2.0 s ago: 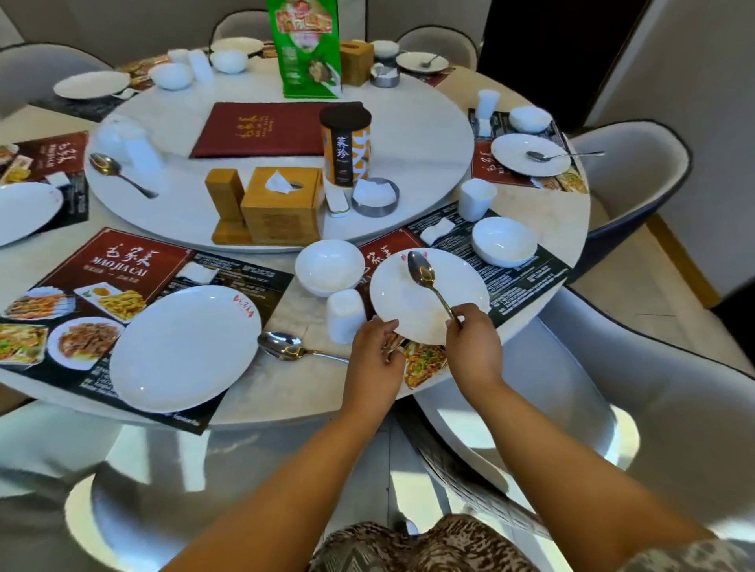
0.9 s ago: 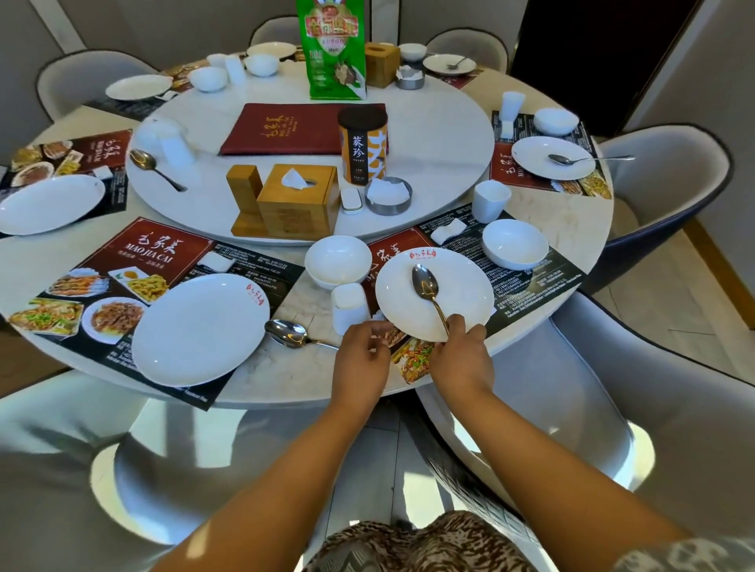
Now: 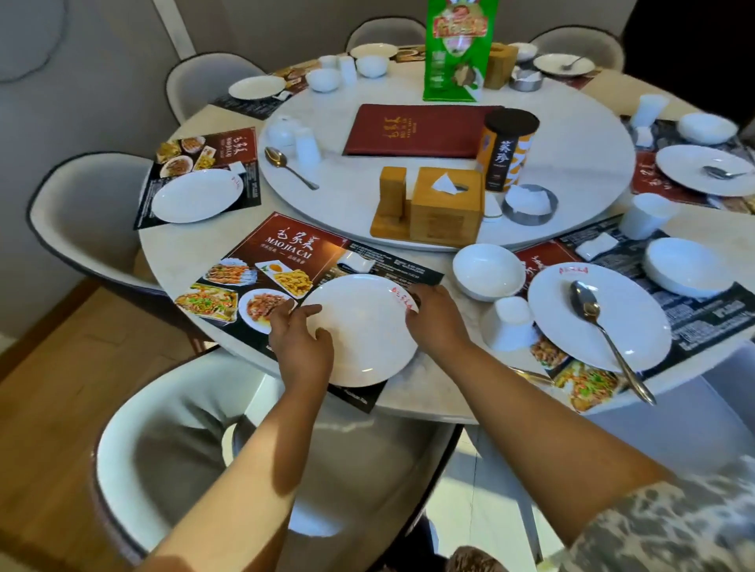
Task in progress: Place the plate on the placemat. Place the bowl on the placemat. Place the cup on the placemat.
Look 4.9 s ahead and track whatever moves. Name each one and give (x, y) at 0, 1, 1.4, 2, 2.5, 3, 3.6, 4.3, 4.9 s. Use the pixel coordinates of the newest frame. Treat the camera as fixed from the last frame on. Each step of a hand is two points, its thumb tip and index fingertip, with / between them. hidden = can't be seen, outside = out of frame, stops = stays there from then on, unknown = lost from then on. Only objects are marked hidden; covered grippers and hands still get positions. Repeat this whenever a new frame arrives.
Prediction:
white plate with red lettering: (359, 329) (270, 275) stops
small white bowl: (488, 271) (488, 271) (488, 271) (488, 271) (487, 270) (436, 271) (349, 308) stops
small white cup: (508, 323) (508, 323) (508, 323) (508, 323) (508, 323) (508, 323) (508, 323) (490, 301) (473, 280)
left hand: (317, 334)/(317, 311) (213, 275)/(218, 251) (218, 272)/(220, 251) (367, 262)/(377, 254) (458, 265)/(458, 250) (406, 263)/(413, 249) (314, 295)/(322, 286) (433, 294)/(449, 283) (432, 282)/(443, 288)
right hand: (414, 309)/(408, 287) (323, 252)/(312, 241) (327, 256)/(316, 242) (418, 256)/(408, 251) (502, 263)/(514, 250) (474, 270)/(463, 252) (388, 306)/(378, 285) (487, 299)/(489, 275) (469, 273)/(489, 256)

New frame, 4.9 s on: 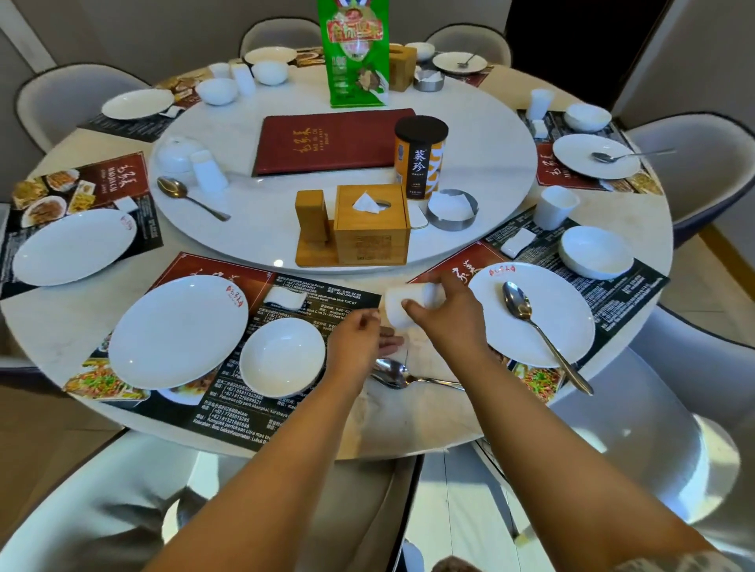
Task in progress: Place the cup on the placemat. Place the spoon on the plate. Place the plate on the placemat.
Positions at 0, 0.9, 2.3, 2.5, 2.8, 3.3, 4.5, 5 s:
small white cup: (409, 304) (341, 296) stops
metal spoon: (421, 379) (421, 379) (363, 398) (272, 381) (181, 335) (128, 350) (144, 343) (144, 343)
left hand: (369, 313)/(382, 316) (319, 274)/(330, 287) (320, 418)/(330, 398) (276, 405)/(286, 399) (160, 372)/(173, 370) (110, 369)/(106, 375) outside (13, 246)/(26, 232)
right hand: (404, 300)/(421, 278) (329, 316)/(353, 278) (355, 359)/(351, 357) (279, 333)/(281, 332) (205, 319)/(201, 315) (185, 354)/(184, 344) (48, 273)/(44, 267) (89, 258)/(117, 236)

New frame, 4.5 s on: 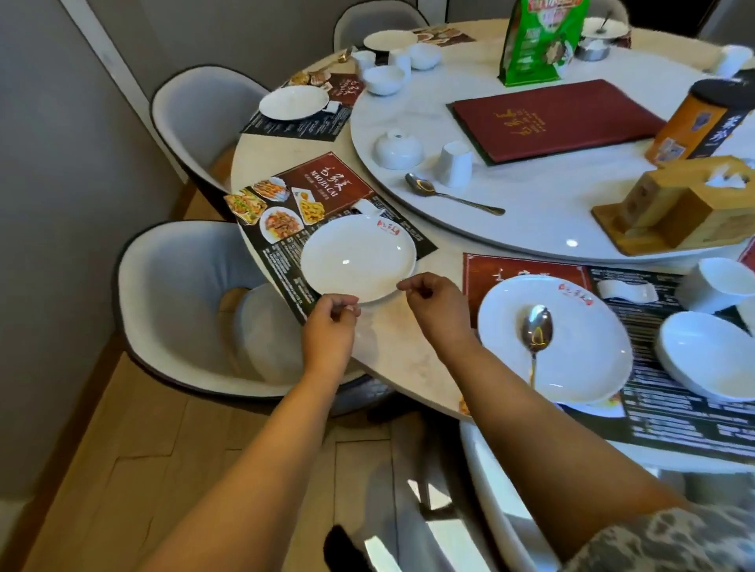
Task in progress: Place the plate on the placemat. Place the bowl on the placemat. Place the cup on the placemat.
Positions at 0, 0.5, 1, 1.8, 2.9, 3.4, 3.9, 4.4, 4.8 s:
white plate with red lettering: (359, 258) (356, 260) (323, 241) (290, 192) stops
small white bowl: (398, 150) (398, 150) (398, 150) (398, 150) (391, 144) (380, 125) (340, 192) (327, 238) (331, 241)
left hand: (349, 305)/(358, 299) (307, 264)/(306, 247) (271, 234)/(276, 220) (241, 185)/(255, 170) (358, 143)/(366, 130) (353, 144)/(360, 131) (323, 185)/(330, 180) (305, 221)/(311, 218) (318, 192)/(329, 187)
right hand: (414, 288)/(400, 282) (395, 269)/(410, 243) (369, 244)/(372, 231) (331, 205)/(334, 198) (374, 158)/(405, 125) (364, 129)/(392, 112) (361, 168)/(354, 180) (350, 234)/(359, 235) (369, 211)/(370, 210)

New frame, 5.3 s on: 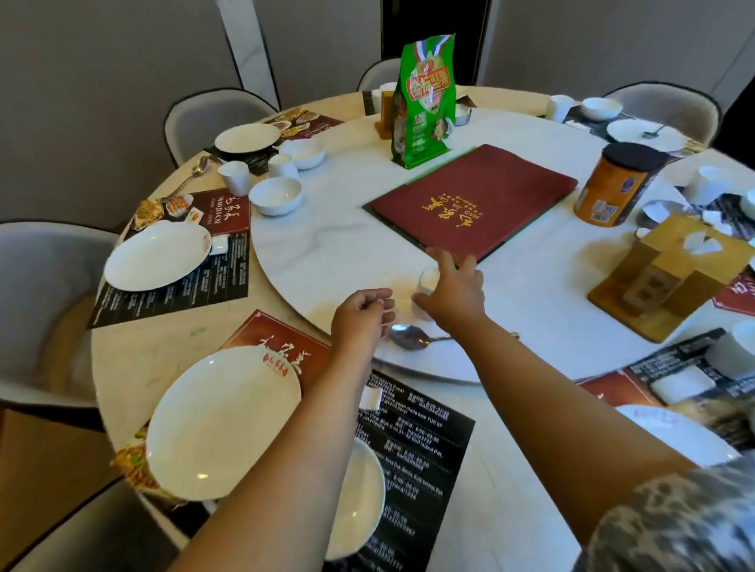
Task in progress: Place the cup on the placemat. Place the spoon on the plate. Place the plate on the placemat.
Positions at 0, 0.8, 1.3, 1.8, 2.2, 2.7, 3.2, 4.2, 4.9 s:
small white cup: (432, 289) (419, 328) (417, 417) stops
metal spoon: (444, 339) (444, 339) (444, 339) (444, 339) (449, 339) (346, 322) (250, 428) (285, 454) (285, 454)
left hand: (377, 304)/(392, 293) (386, 319)/(394, 320) (383, 376)/(401, 396) (383, 345)/(386, 344) (391, 334)/(392, 332) (284, 301)/(288, 301) (163, 404)/(179, 389) (85, 392)/(103, 380) (14, 304)/(19, 299)
right hand: (417, 296)/(433, 254) (409, 354)/(434, 311) (391, 446)/(434, 403) (437, 373)/(446, 354) (442, 337)/(434, 320) (365, 335)/(358, 328) (235, 479)/(236, 441) (119, 426)/(124, 405) (61, 320)/(67, 310)

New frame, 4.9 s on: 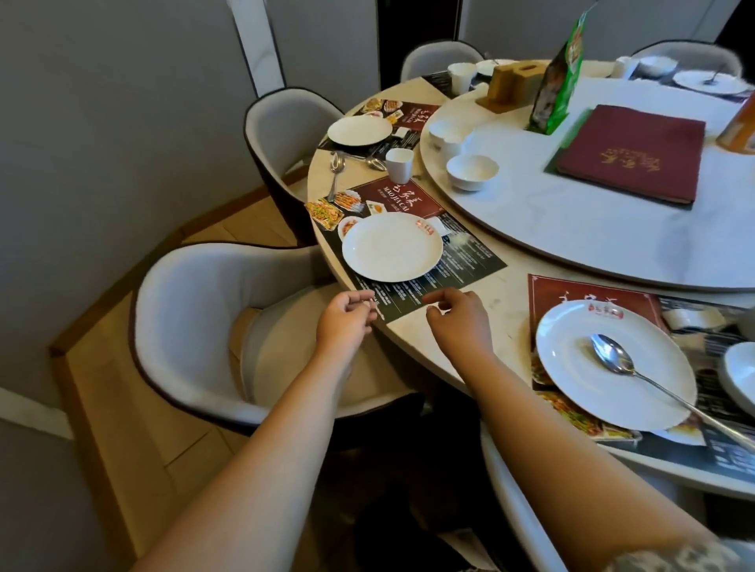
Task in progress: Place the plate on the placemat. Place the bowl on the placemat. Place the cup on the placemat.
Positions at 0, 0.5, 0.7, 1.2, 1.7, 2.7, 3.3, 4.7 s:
white plate with red lettering: (392, 246) (392, 247) (392, 250) (361, 208) stops
small white bowl: (472, 172) (472, 172) (472, 172) (472, 172) (472, 172) (473, 170) (447, 186) (396, 258)
left hand: (363, 302)/(373, 294) (350, 246)/(341, 235) (346, 247)/(345, 236) (315, 210)/(322, 199) (318, 208)/(324, 198) (447, 168)/(449, 159) (422, 179)/(425, 168) (417, 161)/(423, 152)
right hand: (433, 304)/(424, 296) (431, 249)/(441, 236) (440, 254)/(442, 244) (407, 214)/(409, 208) (408, 212)/(408, 208) (484, 175)/(504, 162) (465, 198)/(475, 181) (442, 160)/(453, 144)

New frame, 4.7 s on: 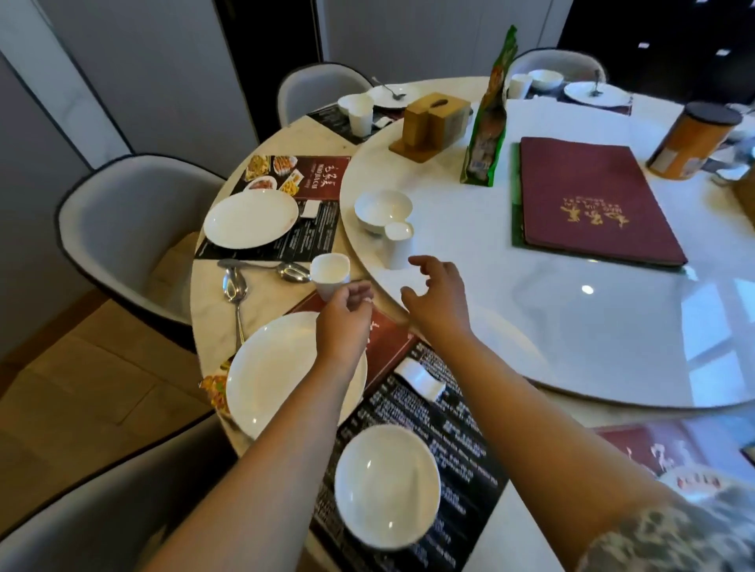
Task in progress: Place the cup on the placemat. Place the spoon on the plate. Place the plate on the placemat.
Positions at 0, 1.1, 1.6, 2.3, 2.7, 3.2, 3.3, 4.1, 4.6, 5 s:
small white cup: (396, 244) (428, 285) (487, 392) (494, 413) stops
left hand: (368, 297)/(373, 282) (397, 288)/(411, 288) (461, 362)/(479, 374) (434, 404)/(453, 400) (357, 465)/(375, 454) (238, 469)/(253, 446) (211, 463)/(225, 444) (74, 422)/(98, 401) (65, 315)/(81, 305) (157, 292)/(173, 280)
right hand: (403, 286)/(411, 256) (430, 294)/(456, 276) (467, 416)/(498, 377) (480, 460)/(536, 406) (449, 512)/(455, 480) (331, 508)/(335, 481) (298, 503)/(302, 476) (130, 471)/(143, 447) (104, 365)/(123, 347) (188, 316)/(208, 304)

